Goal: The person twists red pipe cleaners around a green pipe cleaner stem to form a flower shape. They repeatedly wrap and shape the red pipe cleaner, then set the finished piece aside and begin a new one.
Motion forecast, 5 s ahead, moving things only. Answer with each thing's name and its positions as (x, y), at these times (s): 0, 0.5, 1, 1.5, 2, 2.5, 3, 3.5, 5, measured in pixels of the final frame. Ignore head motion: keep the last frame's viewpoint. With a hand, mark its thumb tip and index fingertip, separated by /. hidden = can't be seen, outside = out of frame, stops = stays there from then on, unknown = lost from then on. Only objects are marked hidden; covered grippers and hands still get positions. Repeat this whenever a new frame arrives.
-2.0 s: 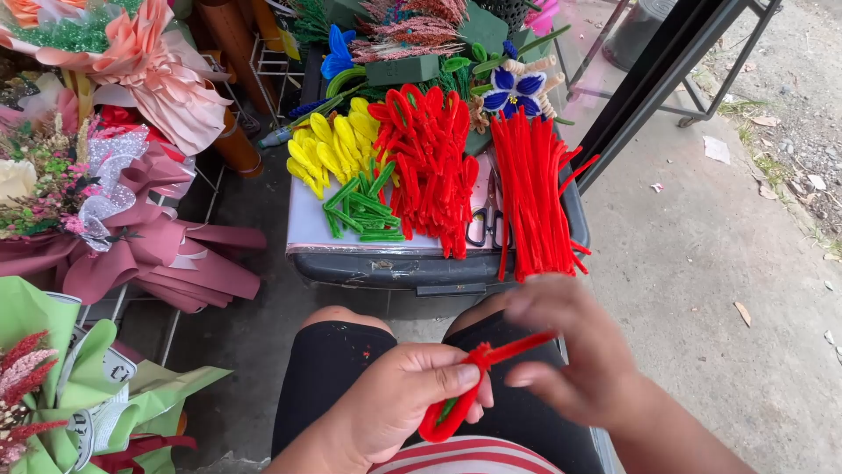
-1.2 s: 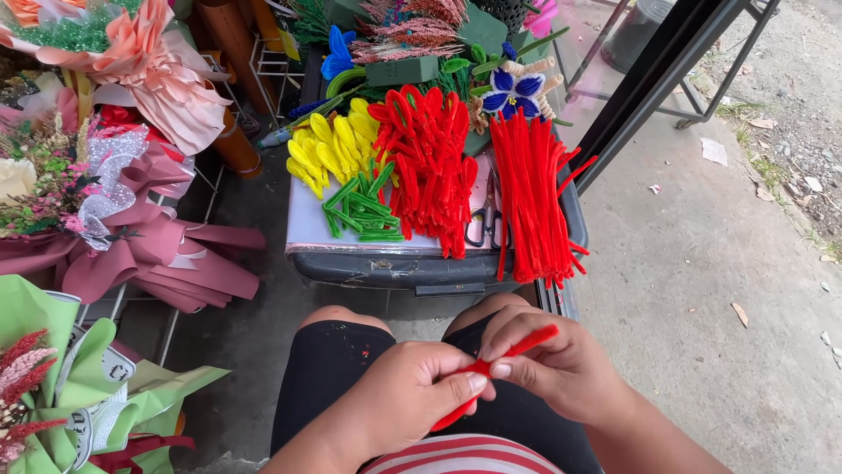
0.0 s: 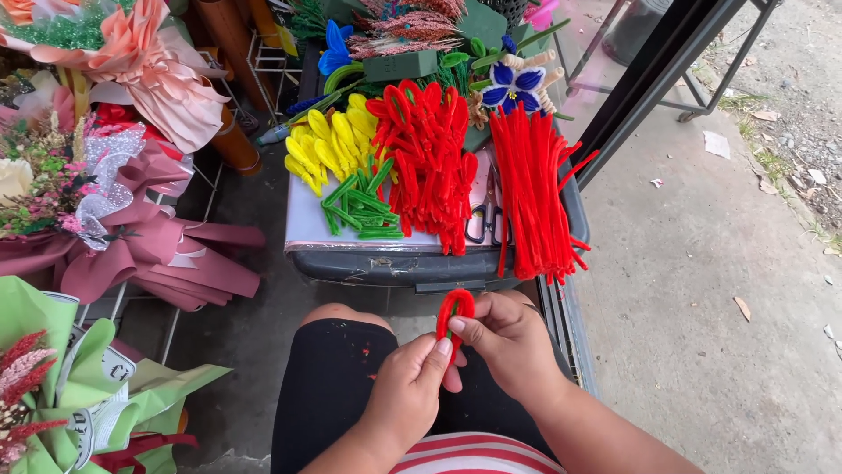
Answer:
red pipe cleaner petal with green center: (454, 324) (454, 322) (446, 322) (447, 343) (445, 334) (441, 331) (463, 320) (457, 325) (421, 304)
left hand: (445, 342)/(462, 366) (442, 334)/(452, 356) (449, 329)/(449, 335) (447, 332)/(447, 340) (447, 332)/(446, 330) (439, 328)/(443, 331) (453, 339)/(464, 344) (437, 330)/(447, 345) (417, 316)/(418, 301)
right hand: (452, 322)/(457, 328) (454, 320)/(451, 325) (454, 321)/(457, 314) (458, 321)/(453, 320) (455, 328)/(467, 304) (452, 326)/(460, 300) (465, 310)/(462, 272) (447, 317)/(443, 306) (435, 326)/(436, 341)

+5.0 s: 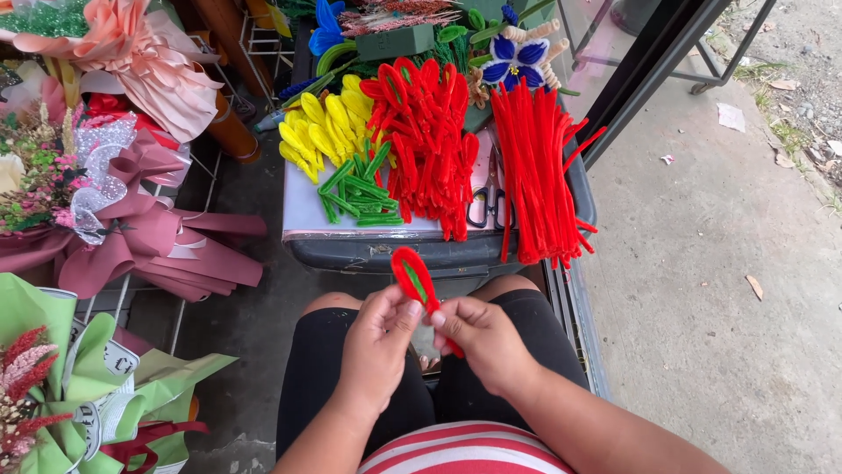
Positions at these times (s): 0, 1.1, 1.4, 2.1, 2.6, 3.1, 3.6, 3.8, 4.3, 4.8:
red pipe cleaner petal with green center: (421, 292) (392, 120) stops
folded green pipe cleaner: hidden hidden hidden (381, 222) (417, 231) (356, 306) (386, 327) (404, 322) (444, 334) (441, 333)
short folded red pipe cleaner: hidden hidden hidden hidden hidden hidden (460, 220) (461, 239) (439, 321) (441, 331)
left hand: (415, 306)/(417, 290) (411, 335)/(418, 330) (412, 335)/(419, 330) (408, 335)/(415, 330) (385, 303)/(394, 291) (350, 292)/(365, 288) (387, 312)/(399, 305) (406, 305)/(418, 306) (445, 338)/(444, 341) (441, 338)/(443, 336)
right hand: (435, 315)/(436, 331) (444, 200)/(455, 181) (440, 238)/(440, 214) (393, 232)/(394, 215) (435, 253)/(432, 244) (441, 260)/(443, 245) (478, 243)/(472, 238) (470, 267)/(465, 259) (447, 306)/(440, 287) (446, 314)/(443, 303)

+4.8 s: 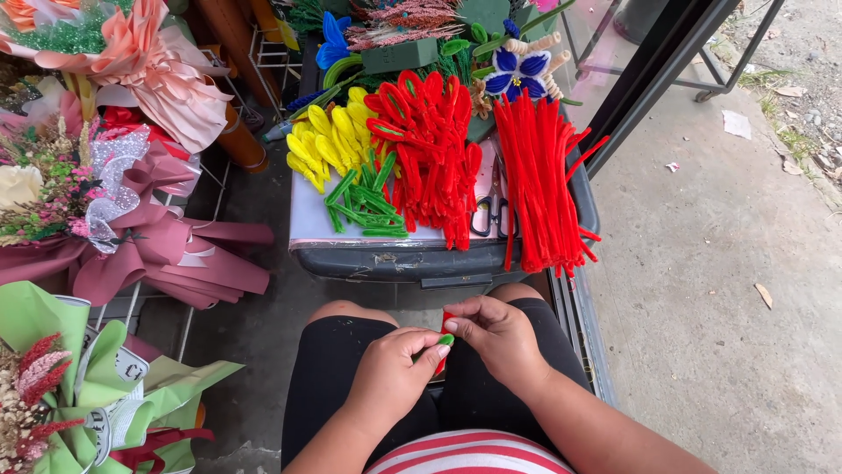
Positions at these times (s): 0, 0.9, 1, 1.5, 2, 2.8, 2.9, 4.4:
folded green pipe cleaner: (445, 342) (439, 364) (440, 364) (436, 352) (430, 359) (413, 333) (403, 331) (416, 346)
short folded red pipe cleaner: (445, 340) (449, 336) (448, 338) (437, 353) (435, 354) (420, 327) (407, 323) (421, 339)
left hand: (445, 347)/(447, 345) (450, 347)/(453, 342) (453, 348)/(448, 358) (444, 336)/(447, 343) (439, 334)/(449, 339) (410, 304)/(430, 308) (396, 301)/(414, 303) (411, 314)/(430, 310)
right hand: (449, 324)/(446, 313) (463, 314)/(466, 309) (459, 315)/(463, 311) (450, 328)/(441, 316) (447, 332)/(436, 319) (418, 353)/(418, 363) (423, 350)/(418, 339) (460, 241)/(465, 224)

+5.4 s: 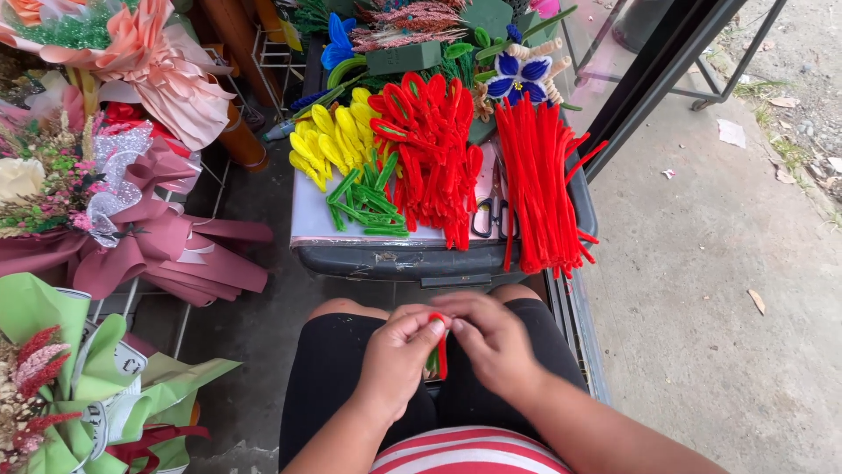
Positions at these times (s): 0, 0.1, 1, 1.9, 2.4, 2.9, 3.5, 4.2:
folded green pipe cleaner: (433, 353) (411, 348) (386, 349) (371, 348) (434, 332) (419, 338) hidden hidden
short folded red pipe cleaner: (441, 348) (415, 345) (390, 344) (376, 344) (440, 328) (424, 334) (430, 322) (442, 346)
short folded red pipe cleaner: hidden hidden hidden (461, 233) (443, 274) (471, 225) (427, 277) (455, 307)
left hand: (440, 324)/(450, 320) (415, 318)/(420, 315) (382, 321)/(394, 322) (368, 323)/(381, 322) (440, 304)/(451, 298) (420, 310)/(431, 312) (432, 299)/(445, 295) (451, 326)/(456, 327)
right hand: (452, 320)/(438, 314) (434, 331)/(420, 325) (444, 277)/(442, 269) (471, 244)/(474, 231) (451, 305)/(449, 286) (480, 230)/(479, 225) (442, 299)/(454, 291) (459, 295)/(458, 285)

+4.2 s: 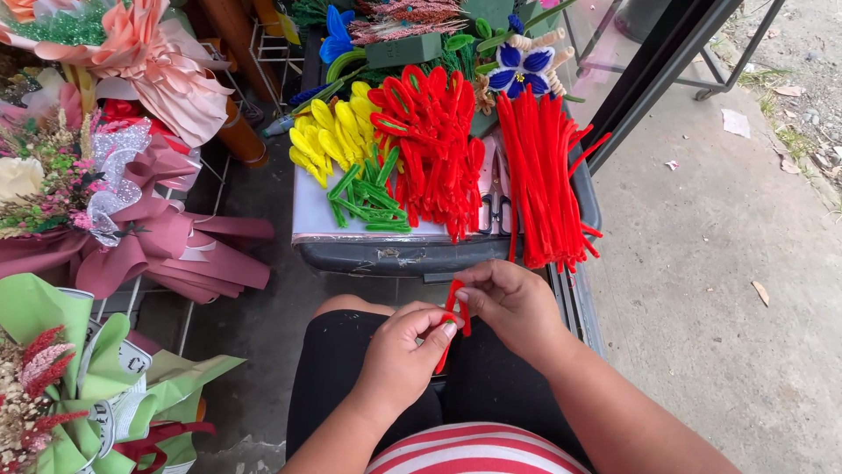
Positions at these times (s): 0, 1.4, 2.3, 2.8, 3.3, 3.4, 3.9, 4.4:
folded green pipe cleaner: hidden (443, 370) (442, 347) (442, 334) (436, 328) (442, 327) (431, 333) (444, 359)
short folded red pipe cleaner: (443, 345) (451, 359) (438, 338) (443, 328) (438, 324) (442, 323) (436, 328) (450, 351)
short folded red pipe cleaner: (457, 305) (458, 346) (449, 330) (449, 326) (444, 323) (448, 320) (442, 325) (455, 347)
left hand: (453, 325)/(458, 325) (459, 329)/(458, 335) (440, 312)/(455, 307) (436, 305)/(443, 300) (431, 304)/(439, 301) (435, 304)/(446, 292) (429, 308)/(447, 312) (451, 332)/(464, 340)
right hand: (460, 294)/(459, 283) (460, 318)/(453, 313) (436, 337)/(439, 374) (429, 352)/(417, 352) (433, 347)/(437, 373) (436, 343)/(443, 372) (467, 368)/(460, 345) (522, 237)/(535, 227)

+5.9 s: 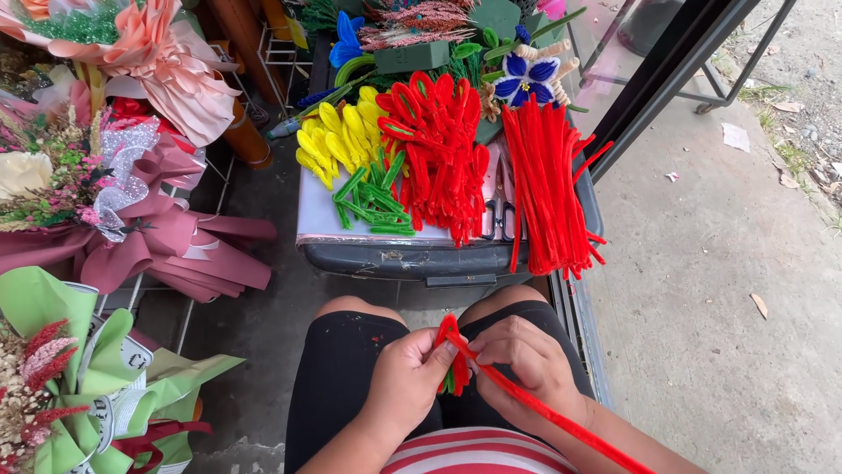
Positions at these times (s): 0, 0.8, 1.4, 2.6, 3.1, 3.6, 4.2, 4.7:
long red pipe cleaner: (546, 411) (533, 422) (534, 422) (558, 380) (522, 386) (513, 372) (495, 367) (490, 375)
left hand: (455, 342)/(467, 348) (456, 344)/(462, 355) (456, 342)/(465, 347) (459, 344)/(478, 341) (448, 333)/(462, 326) (461, 339)/(469, 331) (466, 349)/(473, 348) (464, 349)/(474, 354)
right hand: (475, 363)/(479, 362) (469, 361)/(478, 361) (464, 360)/(473, 356) (493, 333)/(499, 330) (484, 368)/(486, 362) (479, 363)/(475, 355) (469, 361)/(474, 346) (467, 363)/(468, 302)

